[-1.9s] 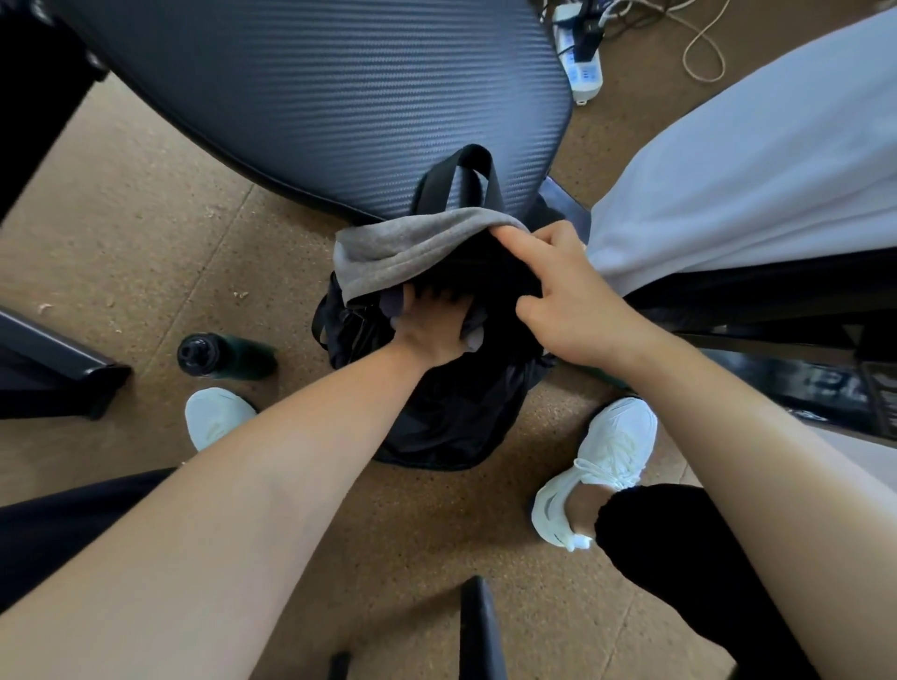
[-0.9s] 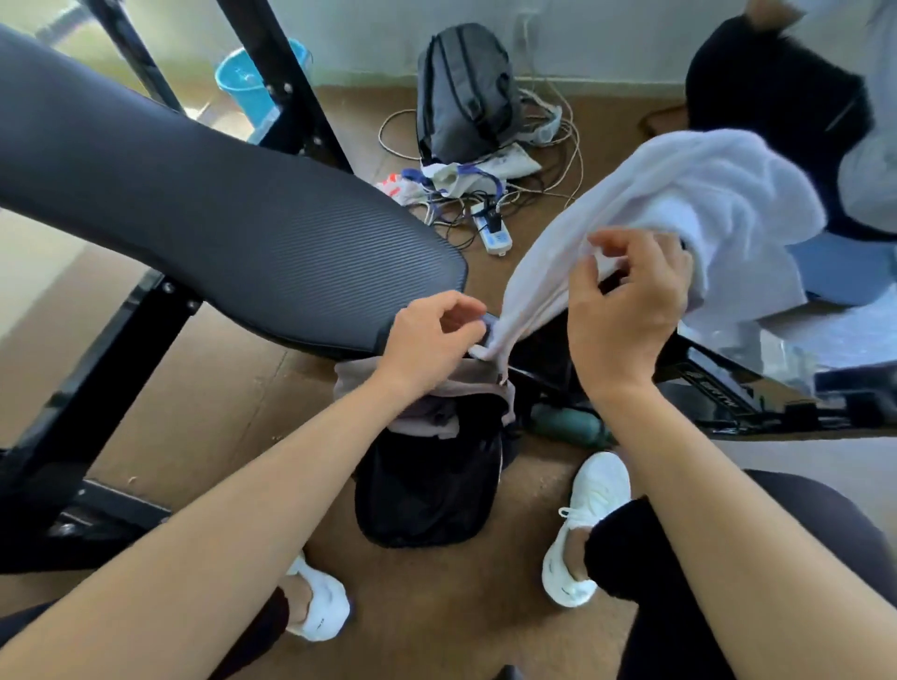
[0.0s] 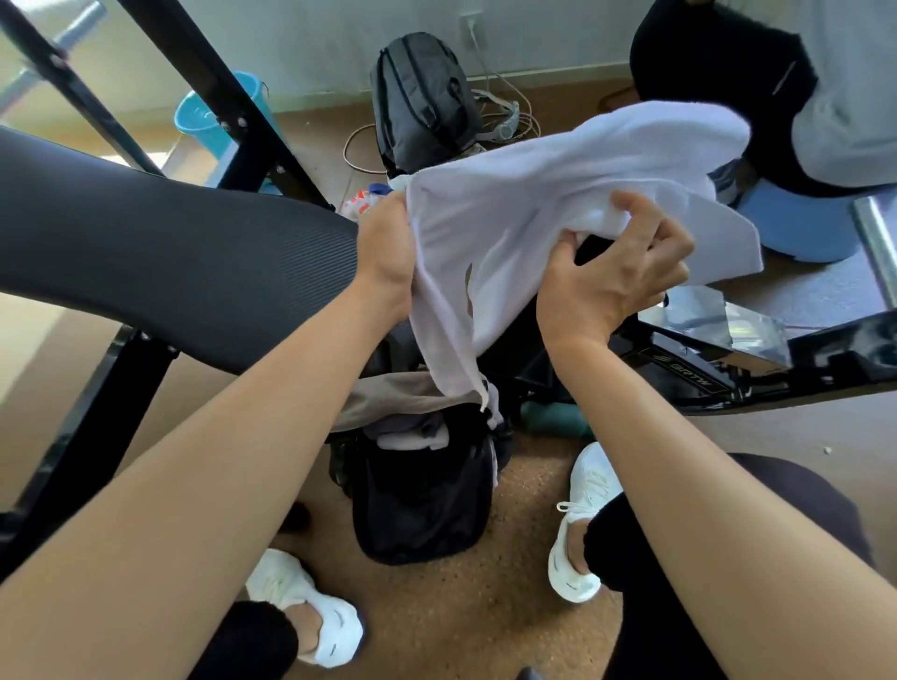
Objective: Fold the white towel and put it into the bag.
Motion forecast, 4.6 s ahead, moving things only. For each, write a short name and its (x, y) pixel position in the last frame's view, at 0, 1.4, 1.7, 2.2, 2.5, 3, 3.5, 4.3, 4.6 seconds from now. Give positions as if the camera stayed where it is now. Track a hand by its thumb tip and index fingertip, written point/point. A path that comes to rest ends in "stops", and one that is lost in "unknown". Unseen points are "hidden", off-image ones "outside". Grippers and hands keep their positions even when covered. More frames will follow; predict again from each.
white towel: (526, 217) (392, 573) (411, 585) (419, 513) (419, 512) (403, 484) (419, 515) (430, 540) (436, 547)
left hand: (430, 192)/(424, 210) (314, 644)/(319, 610) (310, 671)/(322, 662) (260, 617)/(266, 612) (220, 607)/(244, 586) (171, 611)/(181, 581) (260, 605)/(263, 634) (331, 625)/(349, 612) (328, 621)/(346, 603)
right hand: (574, 242)/(614, 202) (337, 653)/(314, 598) (373, 643)/(340, 641) (378, 559)/(372, 569) (422, 538)/(456, 570) (489, 475)/(525, 530) (487, 478)/(486, 491) (369, 583)/(358, 587) (375, 574)/(371, 585)

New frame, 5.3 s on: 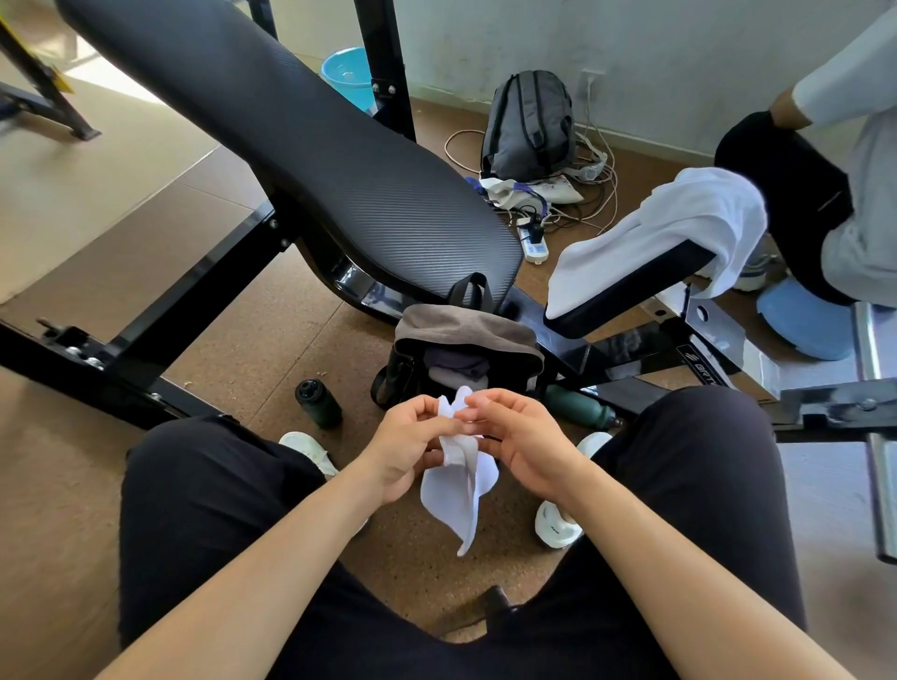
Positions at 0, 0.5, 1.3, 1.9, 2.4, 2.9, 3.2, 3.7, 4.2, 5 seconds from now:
white towel: (457, 474) (460, 464) (465, 461) (466, 450) (479, 417) (457, 416) (453, 432) (476, 394) (464, 417) (470, 454)
left hand: (464, 424)/(458, 420) (448, 409)/(451, 410) (440, 407)/(427, 411) (439, 440)/(442, 438) (376, 430)/(388, 421) (341, 401)/(372, 389) (343, 388)/(370, 378) (391, 417)/(401, 388) (383, 376)/(376, 403) (459, 411)/(457, 416)
right hand: (473, 403)/(462, 406) (461, 433)/(459, 424) (483, 416)/(484, 409) (500, 398)/(504, 392) (572, 354)/(576, 351) (556, 388)/(546, 386) (544, 392)/(539, 381) (566, 356)/(565, 355) (558, 363)/(559, 370) (468, 409)/(471, 420)

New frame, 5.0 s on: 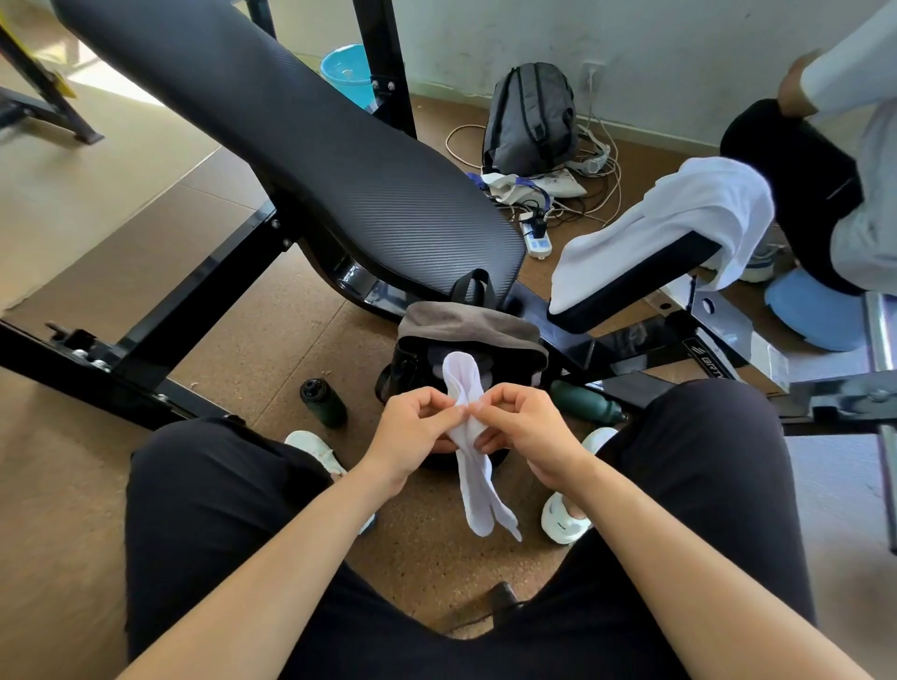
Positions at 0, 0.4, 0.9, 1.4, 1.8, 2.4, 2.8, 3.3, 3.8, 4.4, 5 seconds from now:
white towel: (474, 451) (467, 442) (455, 471) (494, 416) (490, 386) (482, 405) (473, 416) (464, 424) (466, 400) (476, 410) (469, 440)
left hand: (462, 408)/(460, 414) (472, 423)/(467, 400) (471, 434)/(465, 409) (447, 465)/(448, 456) (408, 395)/(407, 397) (410, 400)/(402, 396) (443, 389)/(436, 381) (455, 396)/(478, 392) (438, 383)/(419, 367) (469, 435)/(449, 392) (449, 457)/(451, 390)
right hand: (471, 406)/(474, 418) (480, 416)/(465, 412) (474, 430)/(475, 423) (541, 359)/(543, 355) (587, 334)/(593, 354) (570, 352)/(580, 374) (517, 371)/(527, 392) (458, 411)/(471, 394) (493, 407)/(480, 374) (484, 393)/(500, 373) (481, 425)/(474, 410)

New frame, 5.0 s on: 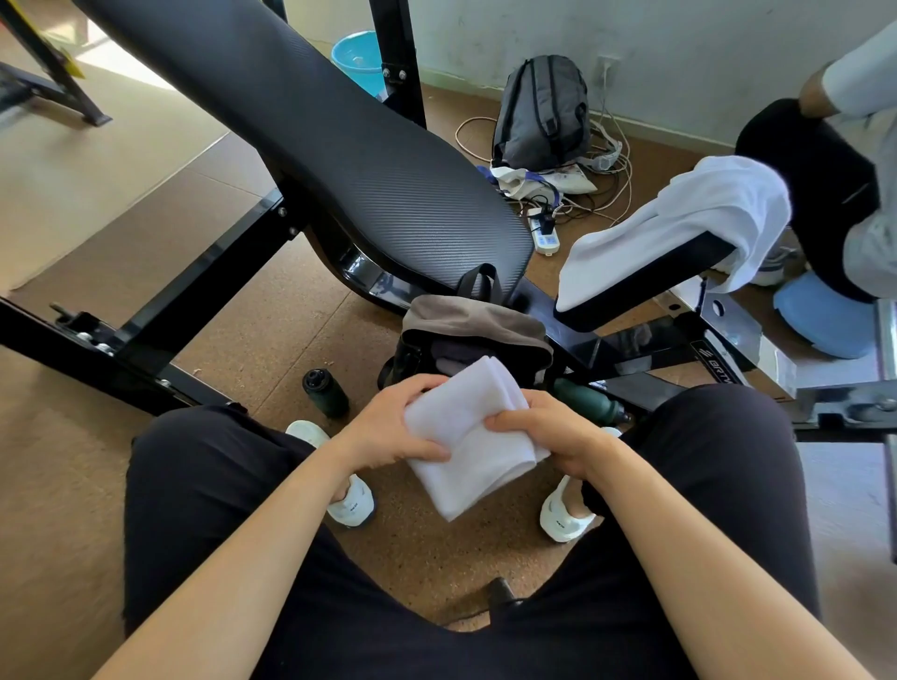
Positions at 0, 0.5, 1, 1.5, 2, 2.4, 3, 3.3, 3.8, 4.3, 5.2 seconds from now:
white towel: (472, 436) (473, 393) (469, 404) (470, 419) (473, 436) (481, 441) (464, 385) (477, 351) (491, 366) (505, 369) (506, 363)
black bag with gray flap: (465, 356) (465, 356) (465, 356) (465, 356) (465, 356) (465, 356) (458, 310) (472, 302) (479, 301) (475, 317) (470, 341)
left hand: (451, 453)/(456, 385) (448, 401)/(441, 363) (421, 398)/(441, 369) (412, 417)/(437, 411) (466, 430)/(467, 389) (477, 445)/(491, 420) (446, 401)/(469, 382) (464, 365)/(483, 358) (504, 380)/(508, 372) (478, 389)/(503, 362) (486, 386)/(501, 356)
right hand: (485, 422)/(478, 406) (499, 394)/(490, 366) (514, 401)/(496, 372) (491, 419)/(515, 403) (493, 437)/(508, 416) (497, 422)/(498, 400) (512, 342)/(493, 303) (528, 317)/(497, 290) (529, 314)/(497, 288) (530, 317)/(500, 292) (528, 325)/(498, 305)

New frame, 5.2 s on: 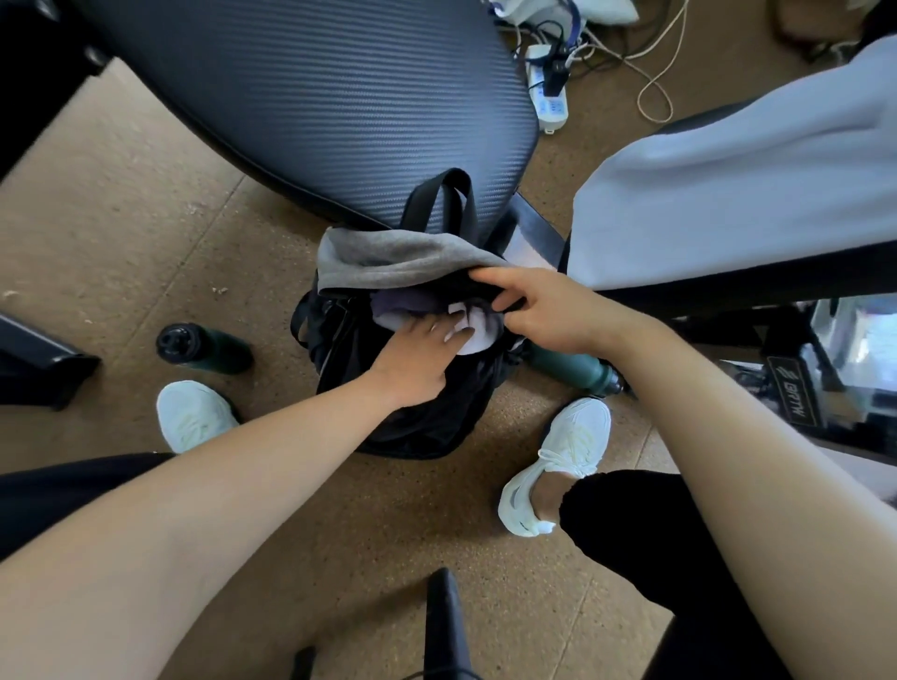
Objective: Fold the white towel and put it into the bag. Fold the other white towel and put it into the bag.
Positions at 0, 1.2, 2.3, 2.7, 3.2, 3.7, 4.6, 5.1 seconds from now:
white towel: (743, 189) outside (433, 517) (407, 512) (413, 556) (413, 637) (375, 510) (346, 454)
black bag with gray flap: (411, 345) (403, 372) stops
left hand: (441, 371)/(466, 324) (722, 217)/(709, 240) (256, 604)/(214, 529) (261, 593)/(169, 603) (272, 581)/(169, 566) outside/(396, 660) (137, 543)/(180, 563) outside
right hand: (515, 314)/(467, 268) outside (578, 576)/(621, 596) (573, 568)/(541, 546) (460, 661)/(500, 671) outside (511, 598)/(505, 619) (634, 525)/(631, 564)

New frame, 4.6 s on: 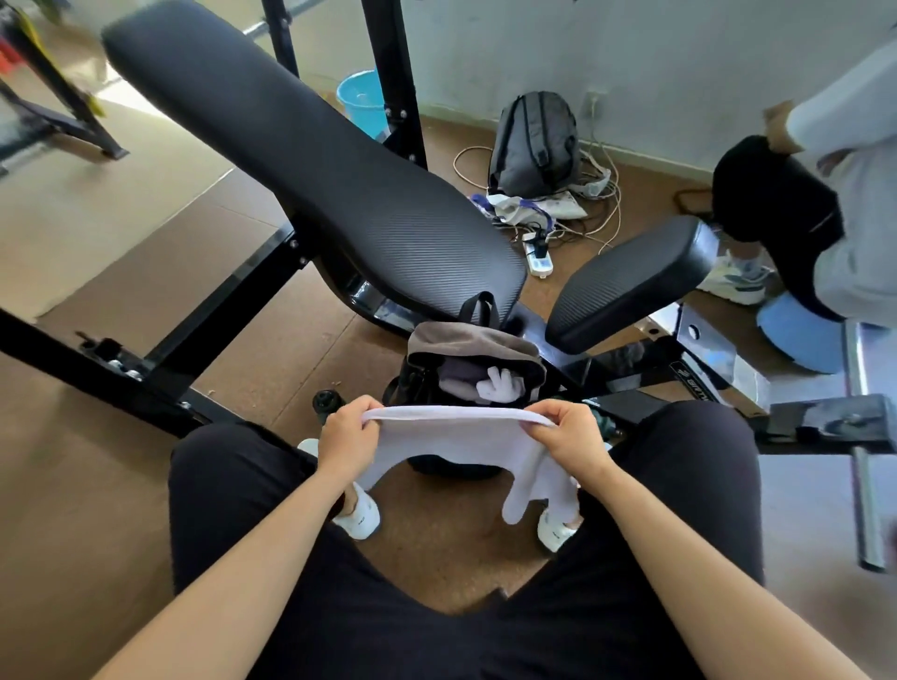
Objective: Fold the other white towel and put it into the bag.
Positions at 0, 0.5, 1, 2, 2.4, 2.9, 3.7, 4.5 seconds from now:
white towel: (455, 439) (447, 380) (442, 356) (471, 385) (468, 384) (470, 383) (470, 402) (478, 395)
left hand: (365, 418)/(384, 422) (316, 343)/(328, 336) (287, 307)/(291, 304) (439, 338)/(450, 339) (459, 353)/(459, 342) (475, 369)/(463, 337) (439, 373)/(458, 361) (443, 369)/(455, 369)
right hand: (521, 423)/(518, 424) (554, 367)/(555, 380) (592, 331)/(590, 353) (498, 331)/(489, 336) (481, 343)/(479, 336) (481, 342)/(475, 340) (468, 358)/(454, 354) (496, 343)/(482, 344)

